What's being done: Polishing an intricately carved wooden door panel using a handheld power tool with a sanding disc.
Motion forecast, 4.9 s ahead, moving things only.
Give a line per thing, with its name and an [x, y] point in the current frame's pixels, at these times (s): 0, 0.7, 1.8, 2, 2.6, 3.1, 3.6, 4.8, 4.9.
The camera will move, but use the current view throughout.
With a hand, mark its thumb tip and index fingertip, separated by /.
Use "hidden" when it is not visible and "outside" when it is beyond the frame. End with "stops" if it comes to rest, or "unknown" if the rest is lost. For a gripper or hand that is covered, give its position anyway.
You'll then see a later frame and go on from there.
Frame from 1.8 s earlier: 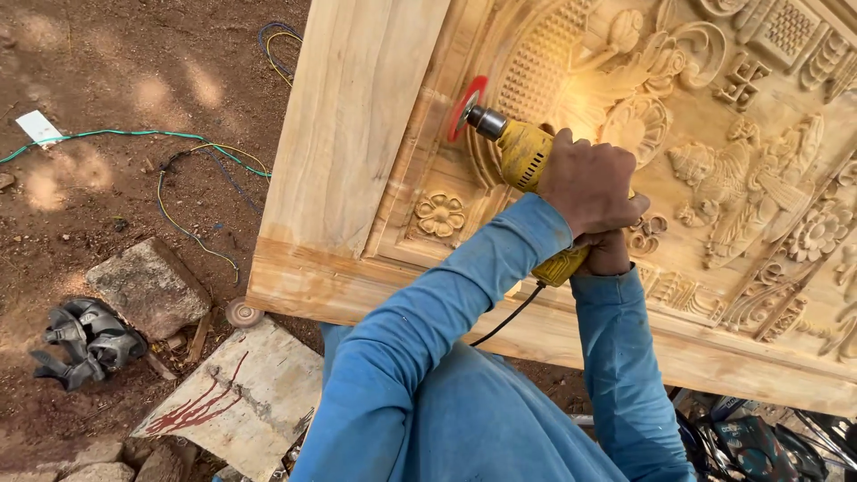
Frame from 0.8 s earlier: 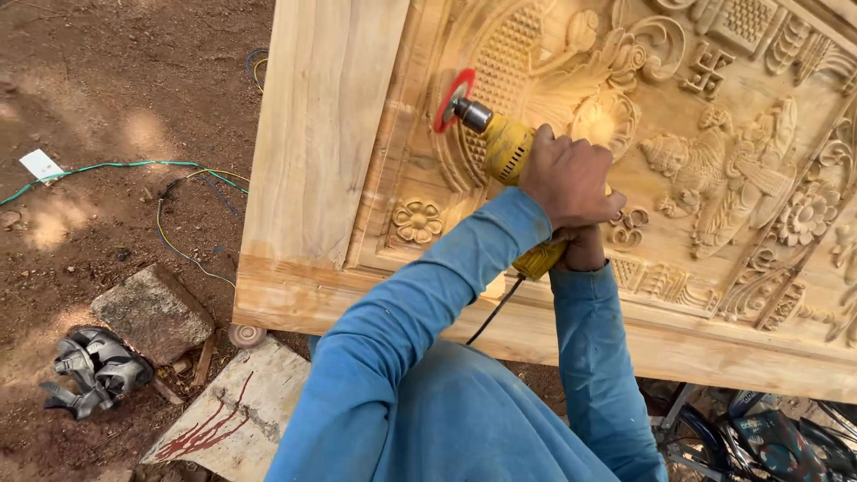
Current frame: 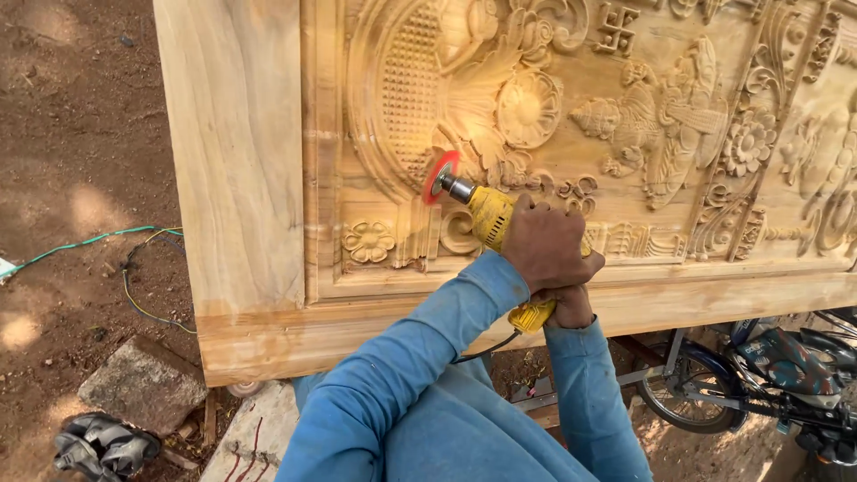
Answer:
yellow corded drill with red sanding disc: [499, 221] [518, 188] [514, 208] [490, 206] [499, 195] [494, 165] [489, 177] [547, 161] [546, 160]
left hand: [595, 256]/[562, 239] [591, 254]/[568, 226] [567, 302]/[551, 267] [544, 305]/[532, 266] [593, 224]/[570, 213] [597, 169]/[568, 169] [605, 175]/[566, 175] [642, 138]/[623, 144] [642, 133]/[622, 141]
right hand: [540, 293]/[539, 260] [532, 268]/[534, 254] [496, 293]/[500, 283] [477, 290]/[485, 275] [542, 255]/[539, 238] [540, 216]/[531, 204] [540, 224]/[537, 220] [623, 191]/[615, 189] [624, 187]/[615, 184]

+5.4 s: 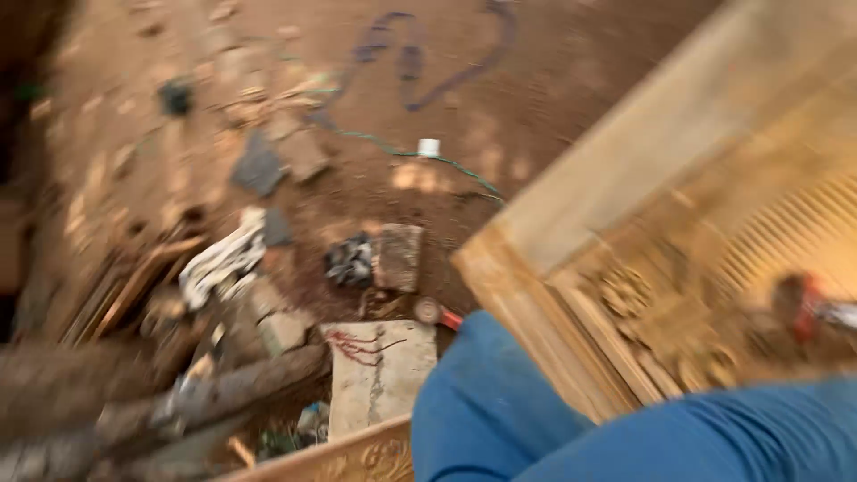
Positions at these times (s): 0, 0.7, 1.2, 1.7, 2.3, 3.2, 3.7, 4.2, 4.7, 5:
yellow corded drill with red sanding disc: [844, 316] outside [845, 437] outside [792, 455] [776, 398] [736, 432] outside [730, 476] outside
left hand: outside/[837, 186] outside outside outside outside [713, 457]/[733, 443] outside outside outside outside

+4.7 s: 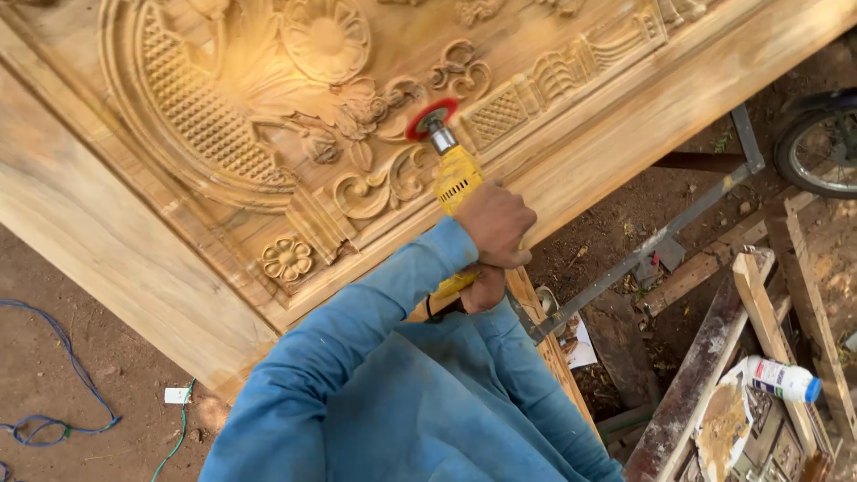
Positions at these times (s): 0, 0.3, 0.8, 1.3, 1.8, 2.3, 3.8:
yellow corded drill with red sanding disc: [461, 185] [478, 113] [472, 134] [376, 191] [365, 222] [274, 180] [326, 257]
left hand: [526, 252]/[510, 233] [554, 180]/[529, 161] [549, 195]/[527, 176] [448, 252]/[428, 233] [421, 283]/[399, 266] [327, 160]/[310, 155] [387, 245]/[371, 241]
right hand: [469, 265]/[473, 251] [499, 191]/[495, 183] [491, 222]/[492, 206] [419, 275]/[415, 252] [433, 290]/[422, 281] [372, 185]/[362, 185] [402, 262]/[394, 249]

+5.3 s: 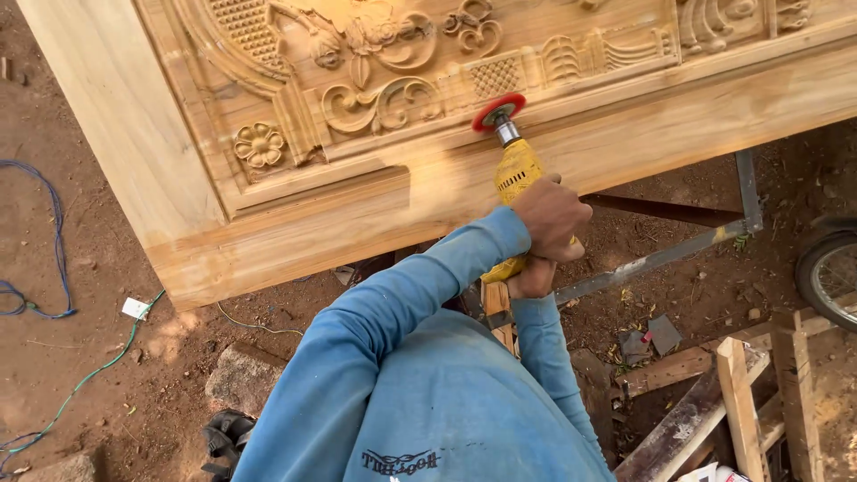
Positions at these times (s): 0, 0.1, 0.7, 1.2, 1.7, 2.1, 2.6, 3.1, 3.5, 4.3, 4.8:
yellow corded drill with red sanding disc: [520, 175] [520, 179] [417, 215] [581, 177] [478, 317] [517, 397] [642, 445] [830, 392] outside [731, 93] [791, 77]
left hand: [574, 246]/[556, 229] [574, 257]/[557, 236] [490, 279]/[476, 254] [621, 262]/[612, 236] [562, 407]/[534, 376] outside/[443, 468] [262, 321]/[257, 327] outside [553, 310]/[549, 297] [829, 152]/[808, 99] outside/[836, 94]
right hand: [526, 244]/[524, 225] [516, 252]/[512, 241] [438, 268]/[442, 252] [586, 231]/[579, 213] [516, 376]/[510, 343] [541, 460]/[496, 398] outside/[617, 440] [774, 452]/[779, 384] outside [697, 192]/[700, 164] [753, 170]/[778, 132]

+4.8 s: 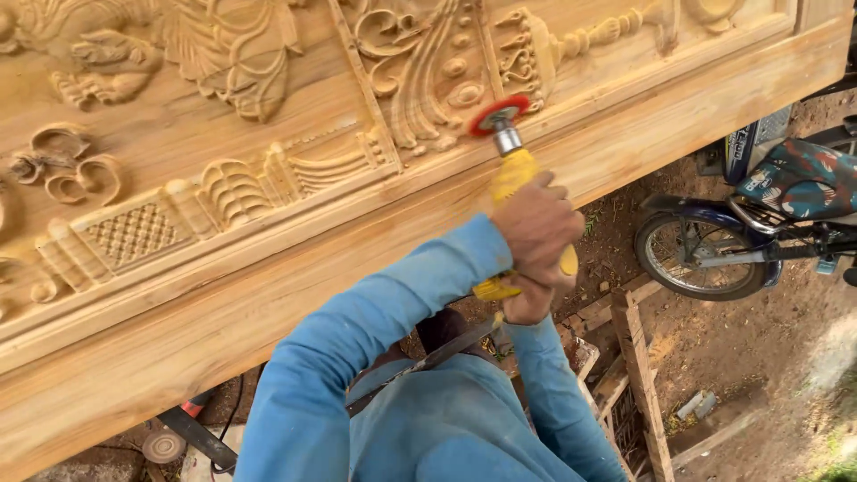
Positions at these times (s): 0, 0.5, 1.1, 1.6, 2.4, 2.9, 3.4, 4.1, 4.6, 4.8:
yellow corded drill with red sanding disc: [522, 191] [516, 185] [508, 189] [564, 136] [559, 87] [553, 71] [552, 30] [534, 2] [493, 128] [535, 111]
left hand: [568, 285]/[548, 234] [581, 289]/[554, 232] [615, 258]/[576, 213] [685, 177]/[624, 150] [701, 32]/[620, 58] [703, 15]/[628, 31] outside outside [626, 133]/[560, 115] [655, 159]/[592, 126]
right hand: [504, 283]/[529, 235] [511, 277]/[515, 254] [511, 271]/[509, 247] [619, 202]/[615, 170] [663, 78]/[634, 67] [640, 65]/[620, 58] [643, 24]/[619, 18] [611, 76]/[594, 56] [558, 159]/[546, 130] [587, 202]/[577, 146]

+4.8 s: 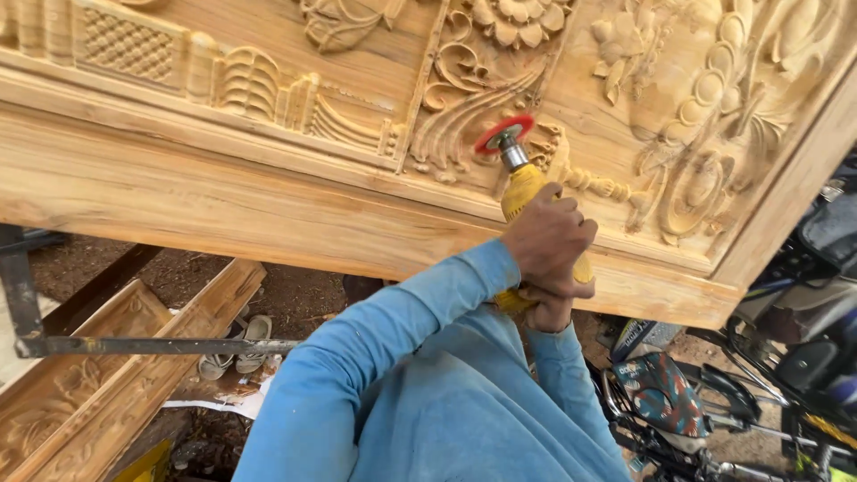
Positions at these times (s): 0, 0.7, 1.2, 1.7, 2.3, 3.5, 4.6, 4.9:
yellow corded drill with red sanding disc: [530, 201] [503, 200] [524, 224] [496, 193] [520, 184] [552, 182] [560, 193] [555, 149]
left hand: [592, 293]/[566, 239] [532, 305]/[519, 251] [538, 328]/[531, 275] [525, 301]/[512, 250] [594, 258]/[568, 224] [636, 256]/[610, 218] [646, 261]/[603, 223] [644, 232]/[598, 193]
right hand: [520, 297]/[540, 250] [465, 284]/[484, 258] [489, 300]/[507, 266] [469, 278]/[485, 248] [538, 263]/[528, 243] [618, 265]/[608, 236] [587, 271]/[573, 243] [556, 231]/[568, 210]

